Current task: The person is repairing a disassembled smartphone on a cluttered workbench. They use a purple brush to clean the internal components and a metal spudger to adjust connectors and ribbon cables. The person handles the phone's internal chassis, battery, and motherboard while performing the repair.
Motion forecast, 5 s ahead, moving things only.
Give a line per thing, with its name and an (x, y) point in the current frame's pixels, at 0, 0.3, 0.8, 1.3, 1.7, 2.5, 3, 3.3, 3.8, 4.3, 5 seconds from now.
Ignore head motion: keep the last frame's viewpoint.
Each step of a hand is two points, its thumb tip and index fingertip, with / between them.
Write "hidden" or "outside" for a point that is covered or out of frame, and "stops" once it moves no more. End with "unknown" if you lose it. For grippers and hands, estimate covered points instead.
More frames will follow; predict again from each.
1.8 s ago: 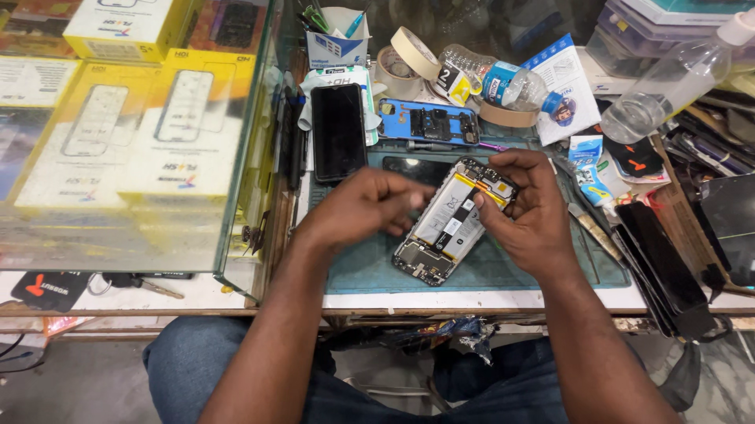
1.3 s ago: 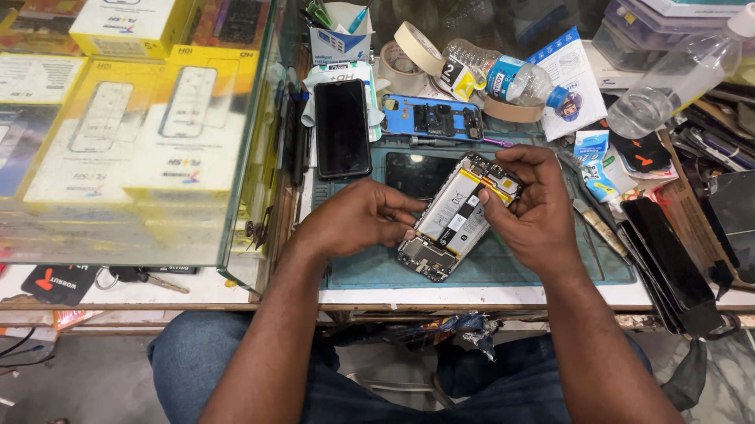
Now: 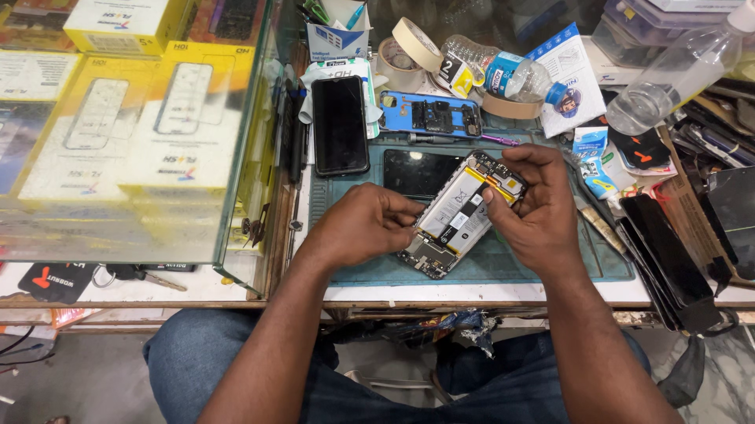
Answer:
opened smartphone chassis with battery: (461, 214) (463, 214) (462, 214) (464, 214) (464, 214) (463, 214) (461, 214) (461, 215) (460, 215) (480, 218) (453, 245)
left hand: (413, 240)/(428, 211) (412, 241)/(426, 210) (414, 239)/(437, 187) (411, 231)/(437, 188) (411, 226)/(438, 188) (435, 203)/(440, 187) (457, 172)/(465, 150) (461, 171)/(475, 144) (467, 163)/(479, 147) (498, 171)/(496, 171) (497, 218)/(497, 216)
right hand: (488, 192)/(512, 154) (488, 192)/(513, 153) (489, 193)/(513, 152) (490, 193)/(515, 152) (492, 191)/(518, 153) (489, 191)/(516, 151) (487, 191)/(514, 150) (487, 189)/(513, 148) (486, 191)/(502, 148) (508, 205)/(528, 162) (492, 252)/(511, 221)

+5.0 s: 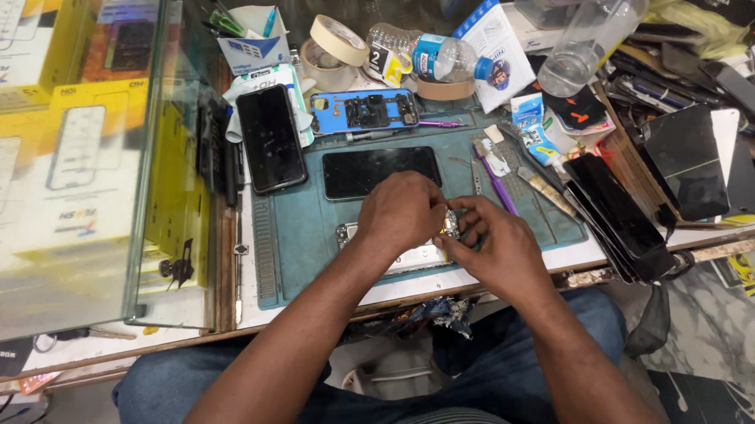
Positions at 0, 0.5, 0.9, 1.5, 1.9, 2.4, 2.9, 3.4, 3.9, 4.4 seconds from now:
left hand: (439, 209)/(440, 205) (441, 212)/(438, 211) (422, 270)/(440, 214) (428, 275)/(440, 214) (429, 272)/(432, 212) (427, 269)/(430, 213) (425, 271)/(430, 213) (424, 274)/(430, 214) stops
right hand: (438, 244)/(454, 208) (439, 245)/(451, 214) (436, 244)/(450, 211) (437, 243)/(449, 216) (435, 245)/(448, 218) (447, 234)/(449, 216) (448, 228)/(445, 217) stops

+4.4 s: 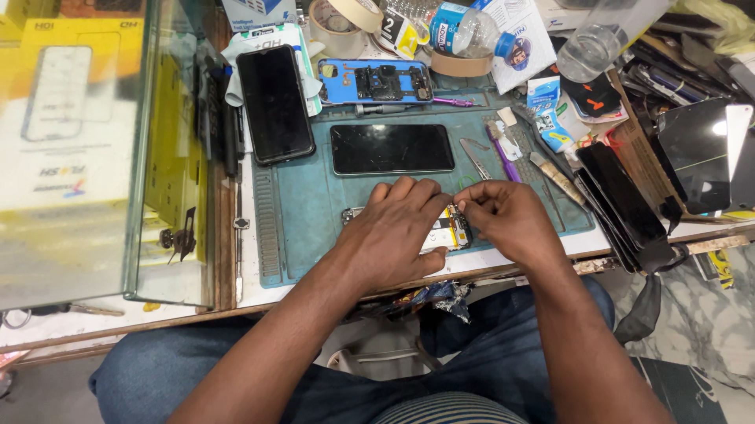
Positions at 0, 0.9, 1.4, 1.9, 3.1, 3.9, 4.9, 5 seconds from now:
metal tweezers: (477, 161) (477, 161) (477, 161) (477, 161) (477, 161) (513, 175) hidden hidden
right hand: (461, 207)/(456, 205) (459, 207)/(459, 205) (462, 208)/(459, 204) (464, 211)/(464, 204) (474, 201)/(471, 202) (523, 206)/(520, 173) (490, 231)/(470, 213) (491, 229)/(469, 213)

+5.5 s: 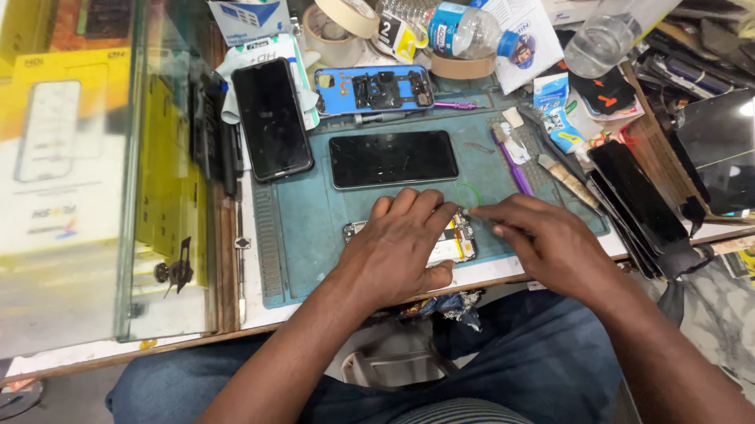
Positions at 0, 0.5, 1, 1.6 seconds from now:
metal tweezers: hidden (494, 207) (485, 212) (466, 213)
left hand: (449, 276)/(453, 205) (447, 271)/(451, 208) (448, 282)/(440, 193) (395, 299)/(380, 214)
right hand: (497, 231)/(476, 212) (476, 211)/(473, 202) (470, 218)/(472, 207) (453, 223)/(445, 208)

